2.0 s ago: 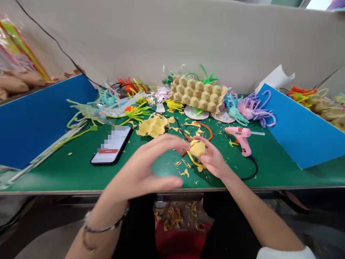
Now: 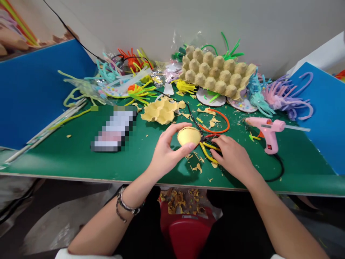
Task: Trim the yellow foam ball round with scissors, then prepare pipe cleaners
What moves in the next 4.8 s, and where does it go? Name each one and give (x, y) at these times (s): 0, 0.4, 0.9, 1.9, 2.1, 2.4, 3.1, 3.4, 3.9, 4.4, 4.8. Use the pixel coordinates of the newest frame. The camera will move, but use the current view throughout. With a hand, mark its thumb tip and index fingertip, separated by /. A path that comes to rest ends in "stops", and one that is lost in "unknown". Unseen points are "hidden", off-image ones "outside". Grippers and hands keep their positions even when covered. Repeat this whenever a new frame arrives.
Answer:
yellow egg-shaped ball: (189, 137) (184, 130) (183, 132) (186, 138) (185, 138) (185, 139) (187, 144) (188, 137) (190, 143) (189, 141) (187, 138)
scissors with red and yellow handles: (207, 145) (214, 134) (215, 143) (211, 151) (210, 150) (212, 151) (211, 153) (211, 151) (212, 152) (212, 153) (220, 148)
left hand: (197, 143)/(192, 127) (190, 132)/(186, 123) (189, 133)/(188, 125) (197, 144)/(192, 131) (196, 142)/(191, 131) (198, 145)/(195, 132) (198, 149)/(196, 142) (191, 138)/(195, 131) (197, 152)/(191, 123) (194, 147)/(190, 122) (191, 142)/(187, 121)
right hand: (211, 149)/(211, 146) (218, 143)/(221, 140) (209, 150)/(218, 147) (207, 155)/(216, 154) (207, 154)/(218, 156) (204, 156)/(215, 154) (205, 158)/(215, 155) (203, 155)/(218, 161) (203, 157)/(213, 150) (205, 158)/(215, 158) (205, 160)/(218, 154)

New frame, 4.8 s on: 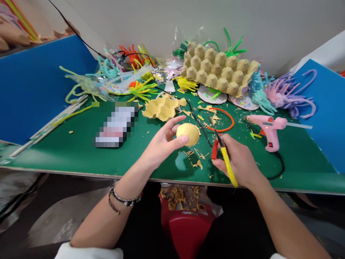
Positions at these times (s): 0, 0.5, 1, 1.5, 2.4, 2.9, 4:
yellow egg-shaped ball: (188, 134) (189, 139) (189, 135) (190, 138) (190, 137) (194, 144) (190, 141)
scissors with red and yellow handles: (220, 144) (213, 150) (218, 143) (216, 148) (218, 149) (215, 152) (214, 151)
left hand: (192, 137)/(187, 118) (197, 148)/(190, 117) (195, 144)/(186, 113) (199, 153)/(191, 128) (196, 148)/(195, 129) (199, 157)/(196, 137) (197, 150)/(197, 136)
right hand: (205, 156)/(218, 151) (203, 160)/(217, 154) (204, 156)/(216, 146) (205, 160)/(218, 146) (208, 157)/(221, 155) (205, 163)/(219, 154) (200, 167)/(214, 154)

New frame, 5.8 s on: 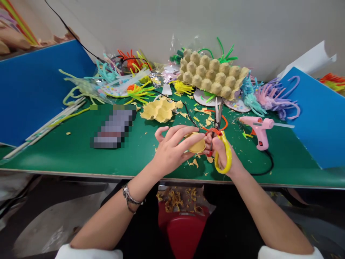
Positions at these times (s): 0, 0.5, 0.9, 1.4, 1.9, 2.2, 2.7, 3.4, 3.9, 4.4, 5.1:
yellow egg-shaped ball: (197, 143) (201, 138) (198, 147) (188, 134) (186, 134) (186, 134) (185, 133) (187, 132) (187, 133) (186, 132) (189, 137)
scissors with red and yellow handles: (218, 133) (225, 132) (219, 142) (211, 145) (211, 144) (211, 144) (211, 145) (215, 139) (209, 145) stops
left hand: (198, 145)/(203, 136) (204, 160)/(204, 127) (196, 143)/(203, 138) (190, 137)/(192, 128) (192, 140)/(187, 127) (192, 141)/(187, 127) (191, 139)/(188, 129) (189, 137)/(189, 126) (190, 140)/(191, 125) (188, 137)/(189, 130) (196, 143)/(194, 132)
right hand: (211, 136)/(205, 142) (202, 140)/(210, 141) (196, 157)/(204, 142) (197, 150)/(210, 149) (198, 152)/(214, 147) (199, 151)/(215, 148) (200, 149)/(217, 152) (204, 143)/(217, 148) (194, 152)/(209, 146) (199, 148)/(215, 153) (198, 151)/(216, 152)

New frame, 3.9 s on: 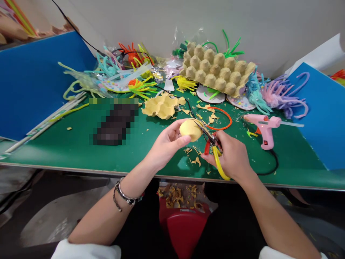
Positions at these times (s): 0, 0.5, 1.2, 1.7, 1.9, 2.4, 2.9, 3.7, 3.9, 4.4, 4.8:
yellow egg-shaped ball: (191, 130) (190, 129) (192, 134) (194, 140) (194, 139) (191, 138) (189, 131) (193, 132) (191, 129) stops
scissors with red and yellow handles: (213, 143) (213, 143) (213, 144) (212, 144) (212, 145) (212, 145) (220, 138) (213, 141) (217, 140) (214, 143) (213, 142)
left hand: (194, 138)/(194, 123) (192, 135)/(192, 127) (200, 141)/(197, 129) (201, 147)/(200, 134) (201, 146)/(199, 135) (198, 142)/(196, 137) (193, 137)/(193, 124) (197, 140)/(196, 125) (194, 138)/(193, 123) (195, 141)/(194, 122) (190, 135)/(193, 124)
right hand: (197, 150)/(212, 144) (202, 146)/(219, 152) (201, 149)/(219, 151) (199, 152)/(213, 147) (199, 151)/(216, 149) (202, 151)/(220, 153) (206, 144)/(225, 146) (203, 146)/(221, 151) (203, 147)/(222, 148) (201, 150)/(218, 149) (203, 146)/(222, 153)

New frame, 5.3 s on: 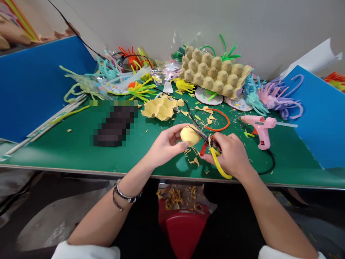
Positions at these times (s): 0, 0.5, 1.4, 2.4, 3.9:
yellow egg-shaped ball: (190, 135) (189, 133) (189, 130) (187, 129) (184, 127)
scissors with red and yellow handles: (210, 143) (211, 142) (212, 143) (219, 140) (208, 145)
left hand: (195, 144)/(195, 129) (189, 139)/(193, 126) (190, 142)/(190, 122) (181, 135)/(191, 125) (180, 134)/(190, 122)
right hand: (197, 151)/(213, 148) (201, 145)/(221, 151) (198, 152)/(216, 153) (202, 152)/(217, 149) (192, 156)/(209, 149)

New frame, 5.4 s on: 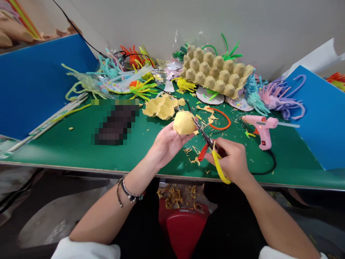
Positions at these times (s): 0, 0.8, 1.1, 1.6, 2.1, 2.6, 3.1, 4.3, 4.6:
yellow egg-shaped ball: (184, 123) (187, 129) (187, 128) (178, 124) (196, 137) (203, 138) (203, 141) (174, 126) hidden
scissors with red and yellow handles: (211, 145) (211, 146) (214, 142) (217, 136) (207, 151) (207, 151) (207, 151) (204, 131) (204, 132)
left hand: (180, 130)/(189, 118) (183, 136)/(189, 118) (185, 136)/(188, 119) (178, 122)/(183, 118) (204, 146)/(199, 129) (204, 148)/(203, 129) (204, 151)/(202, 133) (180, 121)/(181, 116) (179, 122)/(187, 122)
right hand: (198, 152)/(222, 158) (197, 156)/(216, 154) (204, 146)/(223, 155) (203, 144)/(211, 146) (200, 144)/(204, 130) (207, 145)/(207, 133) (206, 147)/(206, 134) (206, 144)/(209, 137) (197, 150)/(208, 133)

